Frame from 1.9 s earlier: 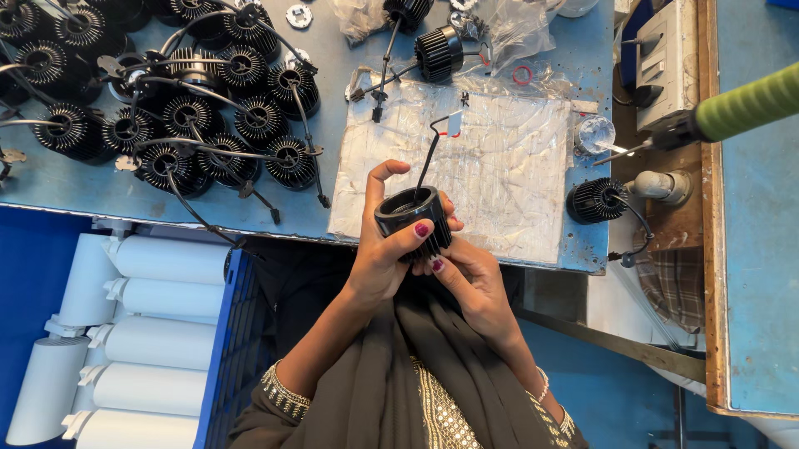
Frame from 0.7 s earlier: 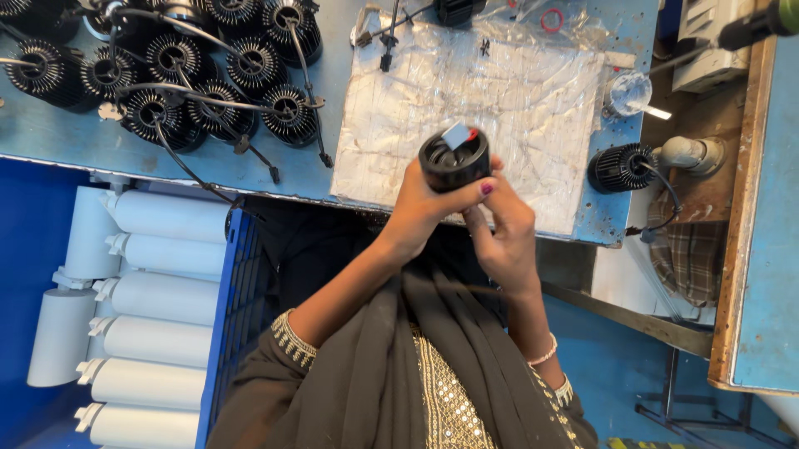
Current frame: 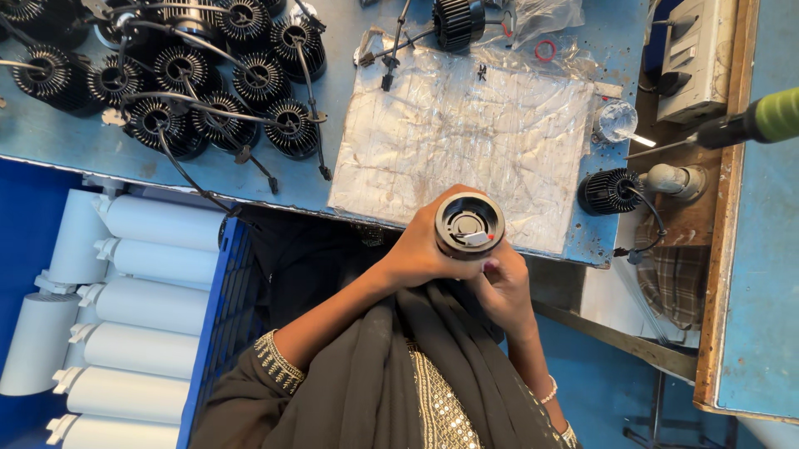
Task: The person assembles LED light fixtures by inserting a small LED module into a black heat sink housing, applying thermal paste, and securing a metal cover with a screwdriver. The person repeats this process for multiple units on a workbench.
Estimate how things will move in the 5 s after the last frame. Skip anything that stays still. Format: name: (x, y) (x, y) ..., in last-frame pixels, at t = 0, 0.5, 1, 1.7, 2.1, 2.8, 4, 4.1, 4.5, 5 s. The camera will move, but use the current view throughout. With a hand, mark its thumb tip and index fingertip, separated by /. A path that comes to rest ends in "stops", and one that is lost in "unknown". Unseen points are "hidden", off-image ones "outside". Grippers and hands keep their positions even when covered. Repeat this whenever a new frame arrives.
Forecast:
black finned heat sink housing: (469, 227) (472, 247) (464, 223) (461, 216) (469, 215) (461, 184) stops
small square wired LED module: (476, 238) (476, 263) (478, 236) (459, 218) (485, 216) (480, 189) (466, 192) stops
thin white paste applicator stick: (637, 138) (637, 138) (637, 138) (637, 138) (637, 138) (637, 138) (635, 137) (631, 136) (638, 143) (665, 136)
left hand: (484, 265)/(488, 208) (476, 288)/(488, 231) (468, 254)/(479, 203) (447, 219)/(466, 182) (472, 213)/(490, 171) (466, 189)/(471, 152) (453, 193)/(460, 157) stops
right hand: (467, 262)/(466, 250) (476, 284)/(469, 275) (477, 239)/(475, 226) (469, 218)/(478, 211) (459, 247)/(481, 184) (700, 155)/(715, 133) (657, 136)/(656, 132) (658, 136)/(655, 134) (666, 141)/(661, 139) (691, 138)/(685, 137)

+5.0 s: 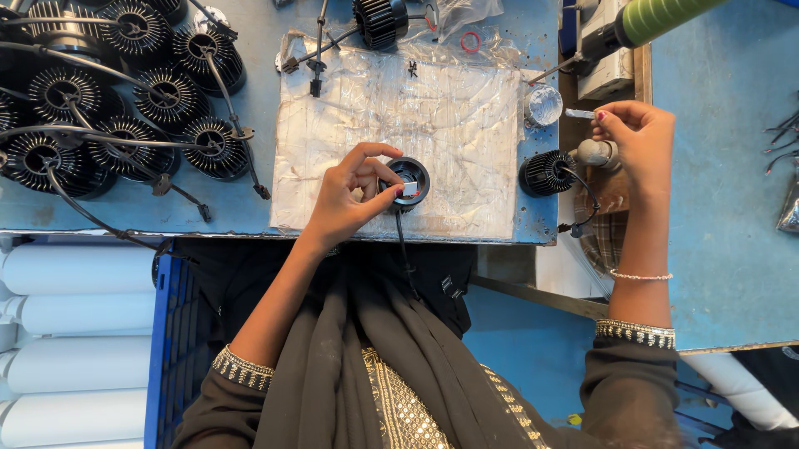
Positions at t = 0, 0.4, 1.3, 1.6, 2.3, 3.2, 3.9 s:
small square wired LED module: (409, 190) (406, 188) (397, 182) (398, 184) (394, 178) (402, 176) (404, 175)
thin white paste applicator stick: (581, 114) (603, 144) (429, 187) (434, 188) (431, 199) (415, 188) (412, 188)
left hand: (398, 193)/(396, 154) (394, 190)/(389, 151) (389, 184)/(363, 141) (391, 187)/(394, 175) (388, 179)/(388, 181) (392, 177)/(396, 180) (392, 181)/(399, 180)
right hand: (602, 113)/(597, 113) (626, 151)/(619, 145) (430, 208)/(434, 206) (437, 206)/(442, 203) (426, 208)/(432, 207) (405, 212)/(410, 208) (400, 216)/(406, 210)

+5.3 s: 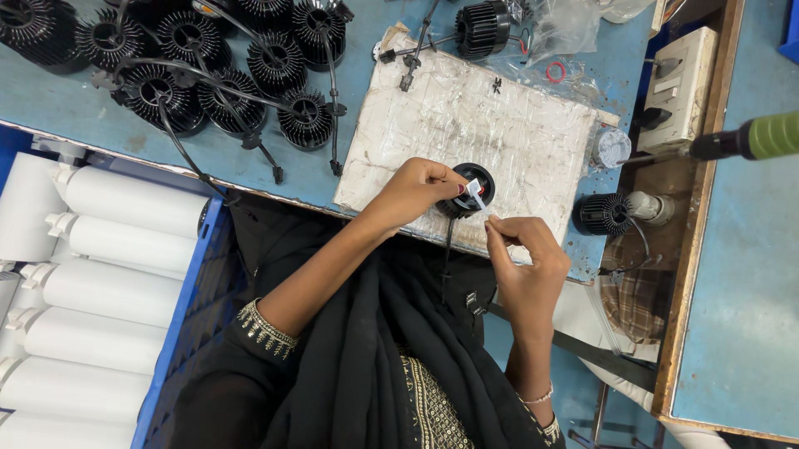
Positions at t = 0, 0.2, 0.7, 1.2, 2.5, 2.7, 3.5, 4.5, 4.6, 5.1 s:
thin white paste applicator stick: (481, 203) (481, 203) (473, 204) (474, 205) (490, 194) (486, 199) (520, 210) (624, 159) stops
right hand: (490, 227)/(495, 221) (491, 226)/(496, 220) (463, 229)/(474, 226) (467, 230)/(475, 223) (505, 210)/(509, 201) (497, 220)/(503, 214) (539, 230)/(540, 223) (646, 155)/(650, 153) (647, 156)/(650, 153) (649, 162)/(644, 163)

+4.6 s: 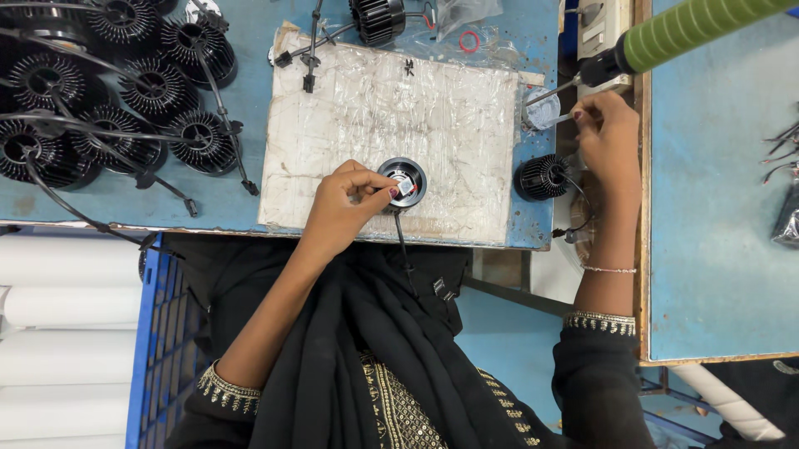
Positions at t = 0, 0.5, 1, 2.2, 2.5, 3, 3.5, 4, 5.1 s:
thin white paste applicator stick: (558, 120) (561, 125) (594, 130) (409, 200) (404, 203) (418, 202) (440, 190) (700, 148) (566, 119)
right hand: (578, 113)/(580, 109) (581, 118)/(577, 120) (620, 132)/(612, 135) (411, 227)/(417, 222) (408, 232)/(412, 227) (428, 228)/(432, 221) (463, 207)/(461, 202) (730, 179)/(721, 173) (510, 207)/(512, 194)

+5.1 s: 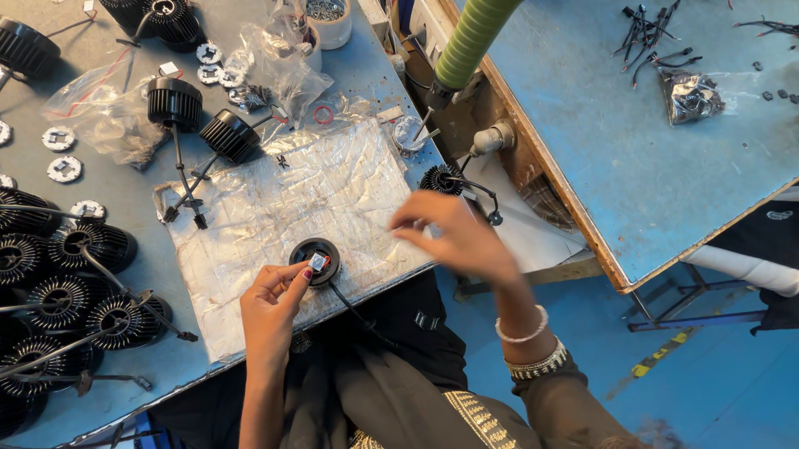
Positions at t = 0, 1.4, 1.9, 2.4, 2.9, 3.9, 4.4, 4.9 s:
left hand: (306, 274)/(310, 264) (309, 277)/(301, 273) (308, 280)/(298, 274) (308, 277)/(296, 274) (304, 282)/(292, 281) stops
right hand: (394, 237)/(393, 225) (329, 268)/(336, 263) (329, 268)/(332, 262) (330, 269)/(328, 260) (327, 268)/(328, 264) (322, 270)/(321, 264) (321, 272)/(317, 265) (325, 263)/(328, 260)

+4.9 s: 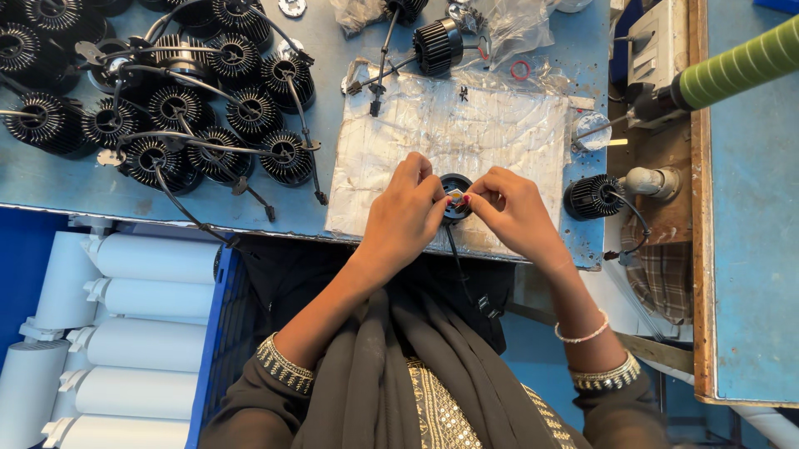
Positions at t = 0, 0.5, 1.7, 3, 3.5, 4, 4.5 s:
black finned heat sink housing: (453, 198) (457, 196) (482, 251) (437, 285) (438, 279) (424, 232) (435, 251)
small square wired LED module: (456, 196) (463, 192) (481, 246) (446, 280) (442, 268) (430, 229) (435, 247)
left hand: (447, 202)/(436, 200) (463, 227)/(456, 189) (482, 296)/(477, 246) (445, 324)/(454, 276) (444, 314)/(442, 260) (436, 257)/(428, 226) (443, 270)/(430, 245)
right hand: (469, 199)/(469, 198) (474, 192)/(477, 192) (473, 286)/(482, 253) (475, 305)/(475, 286) (474, 302)/(475, 295) (486, 257)/(485, 240) (459, 255)/(451, 243)

